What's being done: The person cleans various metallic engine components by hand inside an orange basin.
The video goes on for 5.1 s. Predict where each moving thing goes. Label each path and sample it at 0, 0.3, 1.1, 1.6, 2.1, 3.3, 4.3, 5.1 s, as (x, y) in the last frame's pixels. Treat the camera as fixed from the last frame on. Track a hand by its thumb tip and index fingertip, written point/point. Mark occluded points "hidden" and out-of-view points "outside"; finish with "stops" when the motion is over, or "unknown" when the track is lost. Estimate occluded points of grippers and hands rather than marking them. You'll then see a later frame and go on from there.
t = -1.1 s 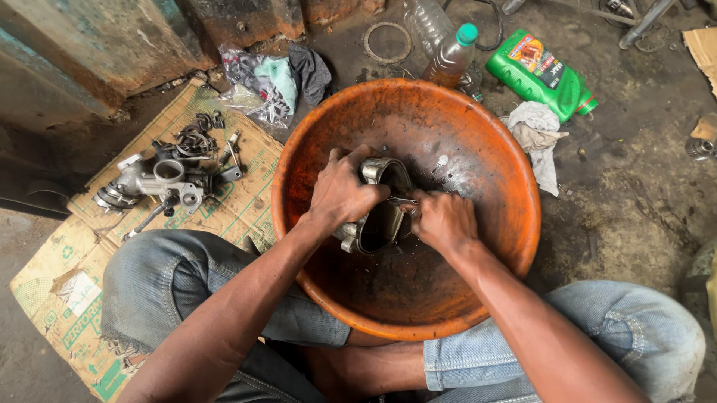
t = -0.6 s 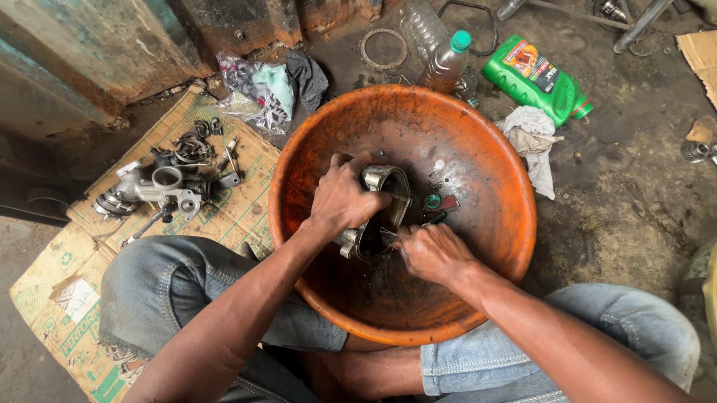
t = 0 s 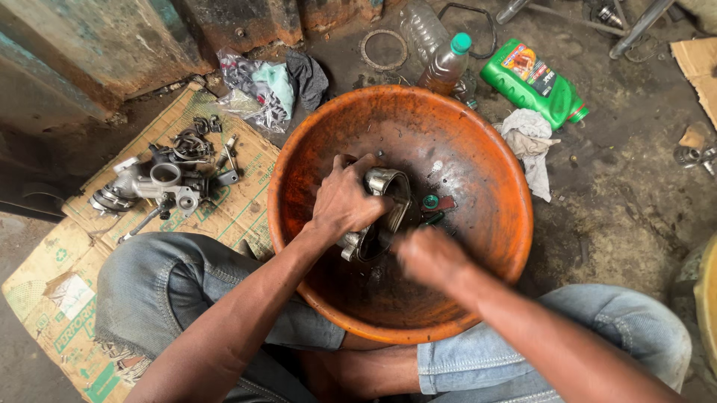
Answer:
thin metal scraping tool: (388, 237) (400, 229) (389, 235) (405, 206) hidden (395, 226) (392, 236) (407, 197)
right hand: (416, 250)/(409, 259) (418, 239)/(418, 245) (415, 249)/(412, 255) (420, 226)/(424, 220) (410, 256)/(408, 258) (421, 247)/(421, 249) (414, 255)/(415, 252) (422, 223)/(420, 208)

